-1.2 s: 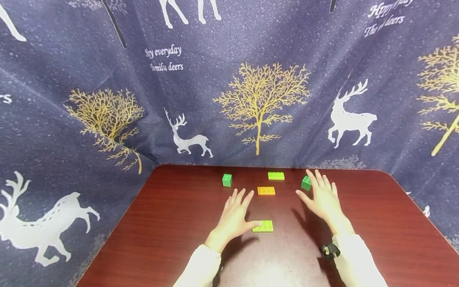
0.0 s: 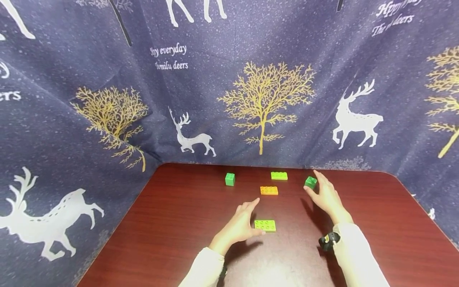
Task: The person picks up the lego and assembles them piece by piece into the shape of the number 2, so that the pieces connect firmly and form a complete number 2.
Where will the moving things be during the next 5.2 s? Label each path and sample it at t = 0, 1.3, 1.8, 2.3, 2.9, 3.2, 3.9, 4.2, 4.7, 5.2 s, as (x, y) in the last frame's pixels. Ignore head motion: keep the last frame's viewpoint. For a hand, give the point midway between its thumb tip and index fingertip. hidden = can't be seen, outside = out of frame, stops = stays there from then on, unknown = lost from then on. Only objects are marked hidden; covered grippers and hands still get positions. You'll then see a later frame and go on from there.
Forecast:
green square lego brick: (230, 179) (230, 179) (230, 179) (230, 179) (230, 179) (231, 179) (234, 183) (234, 183) (238, 188) (246, 195)
left hand: (261, 217) (254, 210) (241, 190) (230, 178) (227, 175) (229, 177) (231, 183) (231, 184) (235, 189) (243, 195)
right hand: (311, 179) (315, 184) (307, 184) (292, 191) (280, 208) (276, 215) (272, 222) stops

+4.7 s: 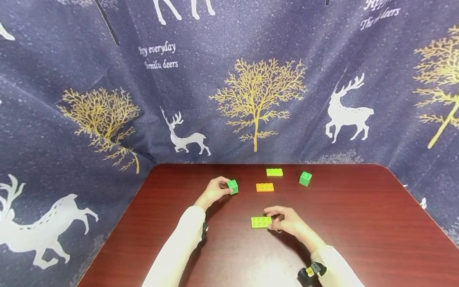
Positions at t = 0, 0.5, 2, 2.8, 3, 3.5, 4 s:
green square lego brick: (233, 187) (241, 194) (253, 212) (256, 213) stops
left hand: (231, 188) (239, 193) (252, 214) (254, 216) stops

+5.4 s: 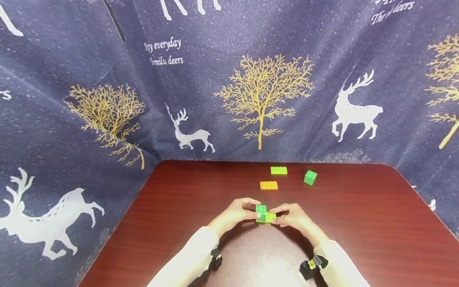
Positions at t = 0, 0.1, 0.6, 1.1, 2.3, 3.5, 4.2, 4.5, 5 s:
right hand: (270, 218) (270, 218) (271, 219) (273, 206) (270, 184) (270, 188) (272, 187) (273, 188) (274, 191)

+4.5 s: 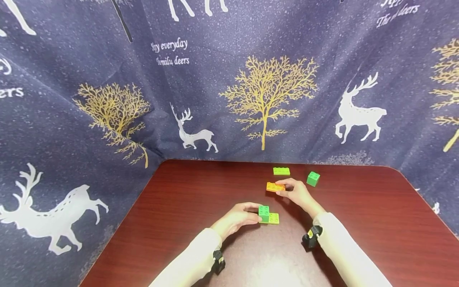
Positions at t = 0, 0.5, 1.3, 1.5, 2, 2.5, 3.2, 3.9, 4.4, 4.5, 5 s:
flat orange lego brick: (275, 187) (276, 190) (274, 200) (274, 203) (272, 207) stops
right hand: (276, 188) (277, 191) (275, 201) (274, 204) (273, 211) (268, 210) stops

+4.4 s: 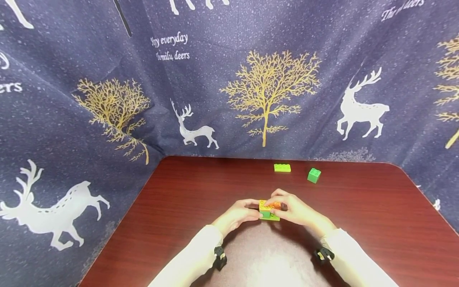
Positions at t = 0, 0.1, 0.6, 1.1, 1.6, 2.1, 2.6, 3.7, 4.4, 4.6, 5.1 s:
right hand: (269, 210) (268, 210) (269, 210) (269, 210) (268, 210) (269, 206) (279, 197) (315, 166) (317, 167) (317, 172) (317, 176)

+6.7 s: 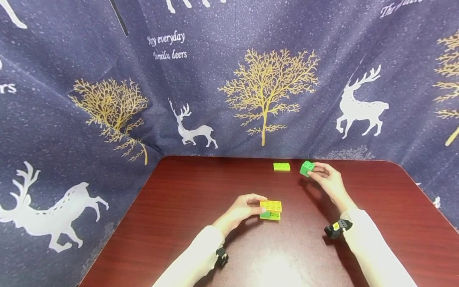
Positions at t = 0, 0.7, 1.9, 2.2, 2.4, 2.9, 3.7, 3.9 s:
green square lego brick: (307, 169) (294, 178) (280, 198) (279, 200) stops
right hand: (311, 169) (299, 177) (284, 199) (283, 200) (282, 200) stops

